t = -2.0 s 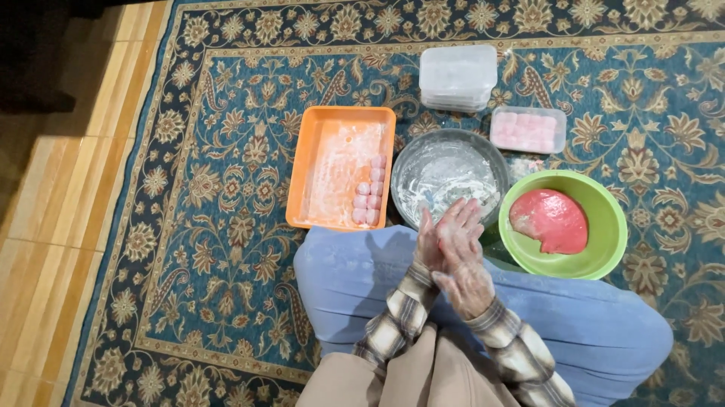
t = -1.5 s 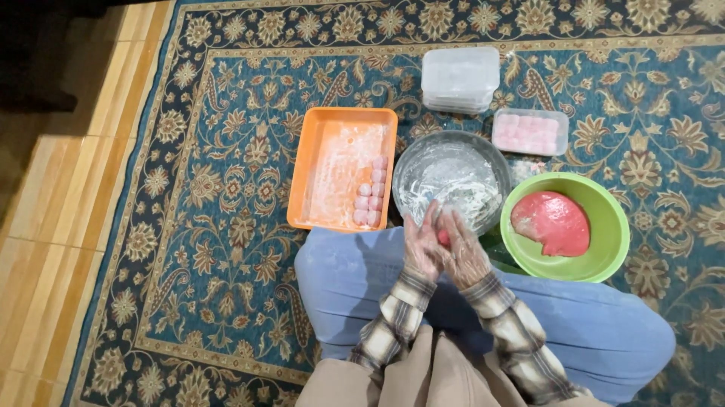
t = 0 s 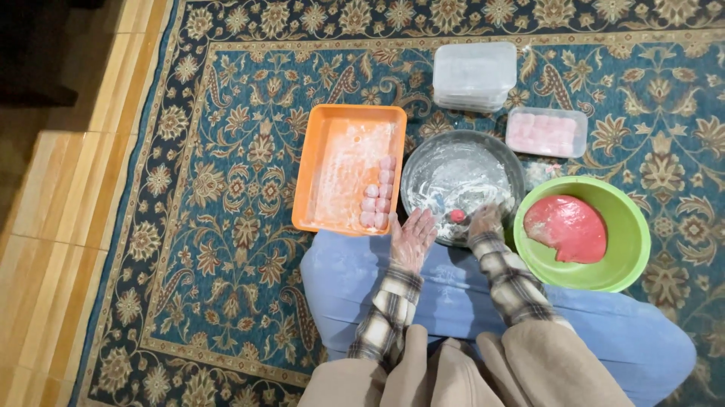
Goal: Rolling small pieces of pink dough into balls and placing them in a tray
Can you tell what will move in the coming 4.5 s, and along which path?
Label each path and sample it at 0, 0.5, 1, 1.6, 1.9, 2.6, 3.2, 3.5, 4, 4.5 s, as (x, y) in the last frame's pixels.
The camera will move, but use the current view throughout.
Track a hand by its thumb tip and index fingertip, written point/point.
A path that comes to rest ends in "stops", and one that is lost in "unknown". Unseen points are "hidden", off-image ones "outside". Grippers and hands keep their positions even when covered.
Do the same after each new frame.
small pink dough ball: (457, 215) (453, 214) (450, 217) (446, 220) (448, 219) (450, 218) (443, 225) (452, 229) (445, 213) (453, 223)
left hand: (392, 217)/(421, 208) (393, 216)/(421, 207) (392, 217)/(419, 208) (390, 218)/(419, 210) (386, 220)/(413, 212) (385, 219)/(413, 211) (389, 219)/(414, 212) (427, 218)/(431, 210) (450, 209)/(437, 215) (458, 219)/(449, 218)
right hand: (474, 214)/(486, 200) (456, 214)/(459, 210) (451, 218)/(454, 215) (453, 220)/(450, 210) (434, 227)/(435, 212) (453, 225)/(452, 224) (445, 229)/(440, 229) (476, 228)/(473, 220) (481, 234)/(473, 225) (479, 237)/(472, 228)

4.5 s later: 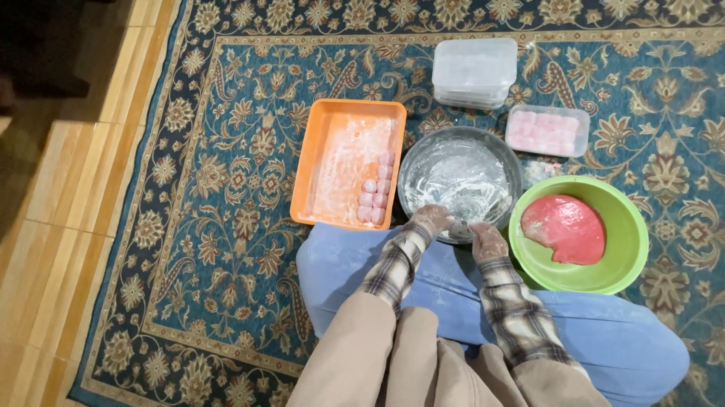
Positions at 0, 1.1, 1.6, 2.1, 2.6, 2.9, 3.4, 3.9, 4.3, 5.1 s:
small pink dough ball: (449, 222) (440, 211) (442, 208) (442, 213) (426, 202) (415, 194) hidden hidden hidden (378, 174)
left hand: (453, 217)/(445, 216) (447, 217)/(441, 213) (443, 212)/(439, 205) (444, 213)/(436, 211) (465, 224)/(453, 220) (427, 190)/(419, 198) (364, 173)/(376, 170) (379, 172)/(390, 177) (388, 183)/(379, 181) (443, 221)/(434, 207)
right hand: (474, 236)/(467, 226) (473, 235)/(468, 226) (471, 235)/(468, 226) (474, 238)/(468, 227) (474, 237)/(466, 227) (473, 237)/(467, 228) (474, 237)/(467, 229) (472, 239)/(467, 229) (472, 235)/(468, 226) (552, 255)/(595, 249)

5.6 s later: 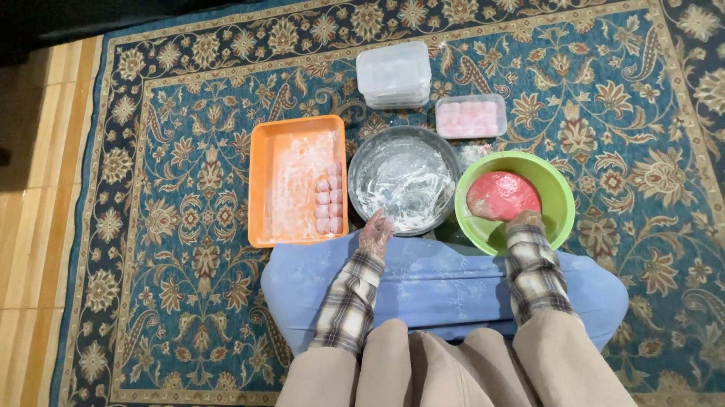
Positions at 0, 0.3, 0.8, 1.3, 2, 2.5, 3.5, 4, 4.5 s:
stretchy piece of pink dough: hidden hidden hidden hidden hidden (528, 217) (544, 220) (552, 221) (524, 228)
left hand: (392, 221)/(382, 210) (393, 224)/(383, 211) (399, 230)/(389, 212) (449, 245)/(459, 233) (461, 241)/(462, 232) (484, 232)/(474, 210) (504, 227)/(508, 222) (508, 227)/(509, 213) (494, 216)/(504, 215)
right hand: (509, 224)/(521, 216) (517, 215)/(520, 214) (508, 213)/(521, 216) (515, 221)/(517, 216) (495, 222)/(500, 219) (519, 209)/(527, 205) (505, 230)/(508, 225) (557, 213)/(553, 211) (523, 231)/(527, 222)

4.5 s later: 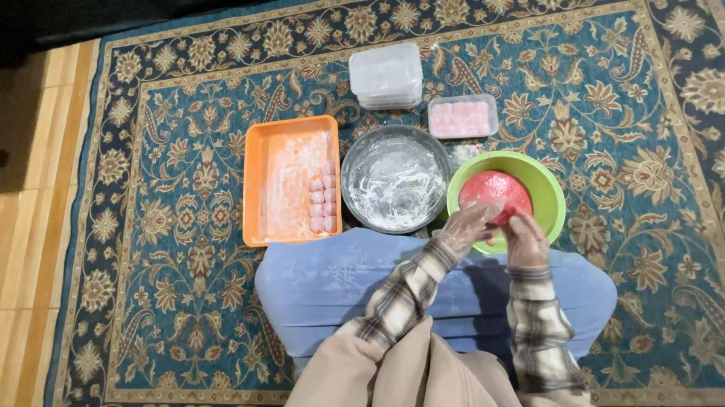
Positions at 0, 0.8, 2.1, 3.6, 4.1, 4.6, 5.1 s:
stretchy piece of pink dough: (511, 219) (427, 229) (430, 229) (411, 233) (391, 224) (400, 236) (407, 240)
left hand: (482, 210)/(492, 208) (417, 218)/(429, 216) (401, 223)/(414, 211) (389, 226)/(390, 229) (382, 223)/(394, 225) (392, 235)/(395, 232) (393, 233)/(393, 236)
right hand: (510, 223)/(513, 213) (440, 231)/(439, 226) (435, 224)/(445, 209) (437, 226)/(444, 223) (399, 243)/(403, 218) (409, 250)/(425, 208) (410, 236)/(419, 227)

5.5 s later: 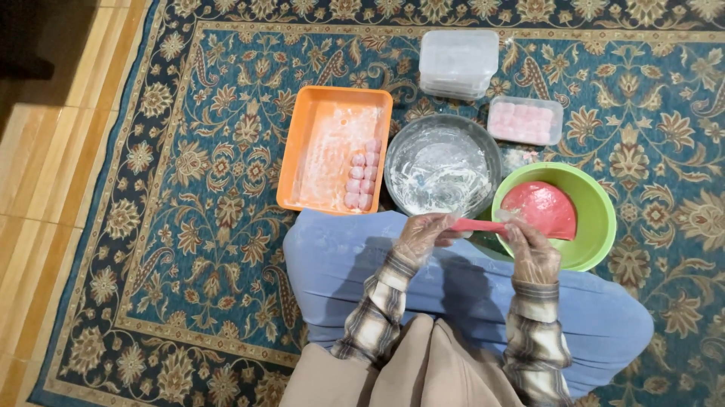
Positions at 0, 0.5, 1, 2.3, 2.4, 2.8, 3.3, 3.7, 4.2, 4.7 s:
stretchy piece of pink dough: (478, 225) (454, 218) (475, 237) (461, 221) (463, 223) (468, 230) (478, 222) (466, 215) (458, 220) (467, 233)
left hand: (456, 215)/(458, 219) (462, 219)/(459, 212) (472, 228)/(470, 224) (458, 218)/(456, 215) (456, 220)/(455, 219) (462, 224)/(459, 224) (447, 214)/(445, 215) (449, 206)/(456, 208) (448, 216)/(450, 213) (464, 226)/(462, 223)
right hand: (509, 227)/(516, 220) (478, 255)/(488, 213) (462, 243)/(473, 222) (466, 247)/(482, 212) (467, 242)/(492, 210) (469, 235)/(474, 224) (507, 224)/(519, 213) (477, 237)/(482, 210) (479, 241)/(503, 203) (471, 238)/(476, 225)

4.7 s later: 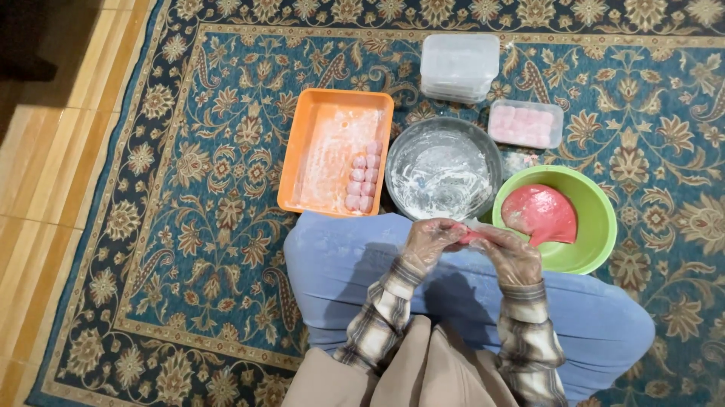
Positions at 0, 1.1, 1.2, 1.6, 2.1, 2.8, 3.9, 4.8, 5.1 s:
stretchy piece of pink dough: (468, 236) (457, 218) (461, 222) (466, 236) (477, 236) (467, 221) (477, 237) (460, 230) (460, 237)
right hand: (473, 242)/(477, 229) (489, 244)/(475, 206) (483, 255)/(497, 210) (455, 243)/(465, 227) (490, 236)/(498, 226) (465, 258)/(489, 220) (502, 250)/(495, 241) (472, 248)/(493, 213) (455, 248)/(462, 230)

